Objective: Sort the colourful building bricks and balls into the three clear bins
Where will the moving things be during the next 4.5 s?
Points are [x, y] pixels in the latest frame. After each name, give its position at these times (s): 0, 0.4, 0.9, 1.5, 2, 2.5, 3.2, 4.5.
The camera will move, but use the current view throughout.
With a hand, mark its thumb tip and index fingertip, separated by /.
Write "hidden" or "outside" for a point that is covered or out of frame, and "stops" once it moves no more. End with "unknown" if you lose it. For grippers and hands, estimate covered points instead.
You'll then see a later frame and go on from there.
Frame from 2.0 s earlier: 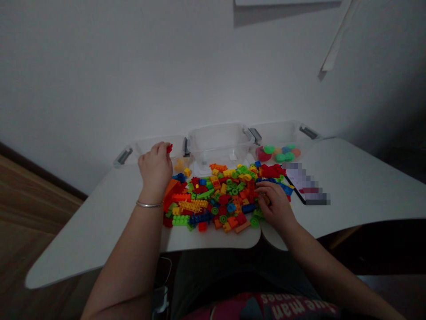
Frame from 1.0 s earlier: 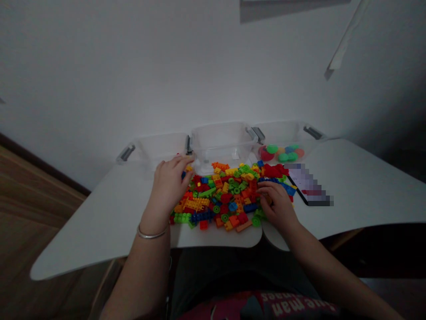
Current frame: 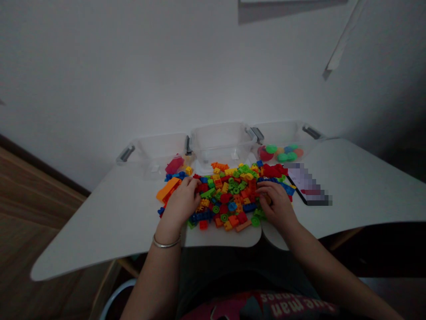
long red brick: [202, 188] [202, 188] [200, 183] [193, 176] [172, 158] [168, 151] [173, 168] [173, 168]
left hand: [196, 193]/[201, 185] [194, 191]/[202, 187] [202, 186]/[199, 180] [196, 179]/[191, 176] [166, 161]/[158, 157] [168, 151]/[166, 146] [184, 161]/[179, 150] [223, 177]/[218, 170]

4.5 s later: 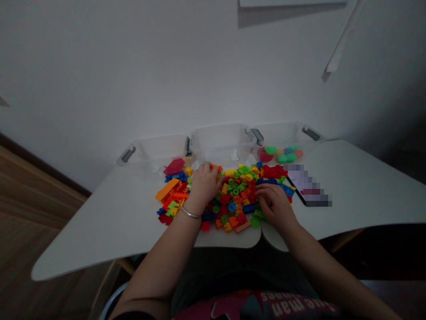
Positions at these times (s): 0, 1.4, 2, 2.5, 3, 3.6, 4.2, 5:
orange wheeled brick: [216, 168] [171, 148] [172, 148] [182, 163] [178, 164] stops
green brick with orange and yellow wheels: [246, 172] [246, 172] [246, 172] [246, 172] [246, 172] [246, 172] [246, 171] [231, 191]
left hand: [223, 177]/[218, 171] [176, 148]/[158, 137] [174, 150]/[166, 144] [174, 154]/[173, 157] [172, 151]/[172, 142] [227, 199]/[229, 188] [229, 198]/[231, 190] [224, 195]/[225, 189]
right hand: [261, 197]/[255, 197] [261, 197]/[256, 197] [262, 197]/[257, 197] [261, 197]/[256, 198] [263, 196]/[257, 191] [250, 180]/[249, 169] [254, 182]/[252, 179] [248, 203]/[242, 198]

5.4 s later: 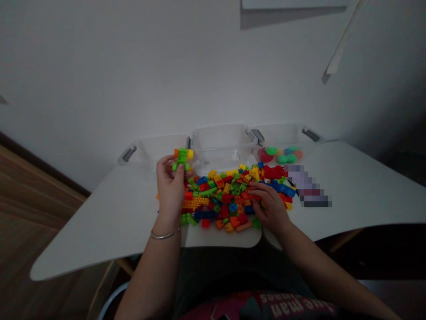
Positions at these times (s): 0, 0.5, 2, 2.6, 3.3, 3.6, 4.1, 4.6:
green brick with orange and yellow wheels: [182, 159] [171, 152] [176, 166] stops
blue wheeled brick: [185, 175] [185, 175] [186, 176] [188, 170] [164, 150] [171, 151] [175, 155] [175, 155]
left hand: [182, 166]/[175, 155] [170, 154]/[168, 145] [186, 176]/[186, 173] [182, 173]/[185, 166] [152, 158]/[142, 148] [163, 156]/[160, 146] [167, 155]/[161, 142] [186, 172]/[187, 167]

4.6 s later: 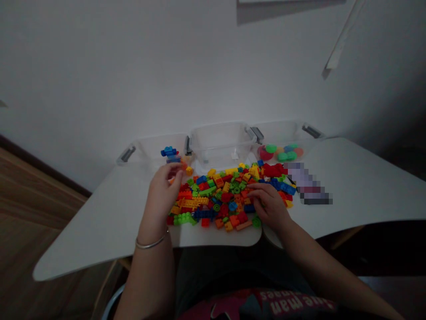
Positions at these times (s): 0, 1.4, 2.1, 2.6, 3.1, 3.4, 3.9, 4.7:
long dark blue brick: [204, 213] [204, 201] [171, 154] [171, 151] [178, 166] stops
left hand: [182, 172]/[183, 167] [207, 205]/[207, 198] [178, 158]/[167, 143] [172, 154]/[166, 147] [172, 154]/[172, 147] [183, 166]/[184, 159] [194, 210]/[194, 200] [199, 208]/[201, 200]

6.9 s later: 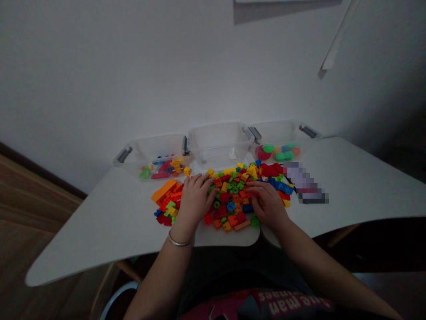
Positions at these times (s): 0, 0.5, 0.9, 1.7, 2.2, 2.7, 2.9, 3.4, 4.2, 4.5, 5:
long red brick: [268, 170] [269, 170] [266, 171] [250, 174] [222, 191] [212, 182] [212, 182] [206, 179] [164, 147] [163, 154] [162, 163]
left hand: [215, 189]/[215, 179] [213, 189]/[215, 182] [212, 190]/[215, 182] [212, 189]/[213, 179] [217, 194]/[218, 186] [207, 186]/[207, 180] [206, 186]/[207, 180] [202, 183]/[201, 177] [161, 153]/[165, 146] [166, 156]/[168, 154] [174, 158]/[171, 151]
right hand: [253, 196]/[246, 193] [269, 172]/[271, 161] [265, 172]/[266, 168] [255, 178]/[255, 176] [230, 195]/[228, 194] [223, 206]/[219, 194] [225, 203]/[220, 199] [243, 191]/[242, 187] [249, 193]/[248, 188] stops

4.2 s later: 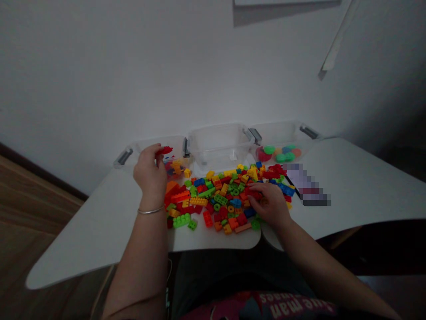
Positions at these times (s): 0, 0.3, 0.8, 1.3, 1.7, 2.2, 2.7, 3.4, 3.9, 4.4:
long red brick: [164, 150] [163, 156] [162, 165] [161, 174] stops
small round red piece: hidden hidden hidden [257, 189] [262, 176] [279, 141] hidden hidden hidden hidden
round light blue piece: hidden hidden hidden hidden hidden hidden hidden [232, 203] [234, 202] [266, 157]
left hand: [161, 156]/[164, 149] [166, 158]/[168, 156] [174, 161]/[171, 154] [221, 194]/[224, 188] [216, 193]/[221, 189] stops
right hand: [249, 196]/[248, 191] [249, 196]/[248, 191] [250, 195]/[250, 190] [252, 192]/[251, 183] [263, 181]/[263, 179] [281, 140]/[279, 138] [276, 142]/[275, 145] [234, 202]/[231, 197] [233, 206]/[233, 201] [264, 162]/[266, 153]

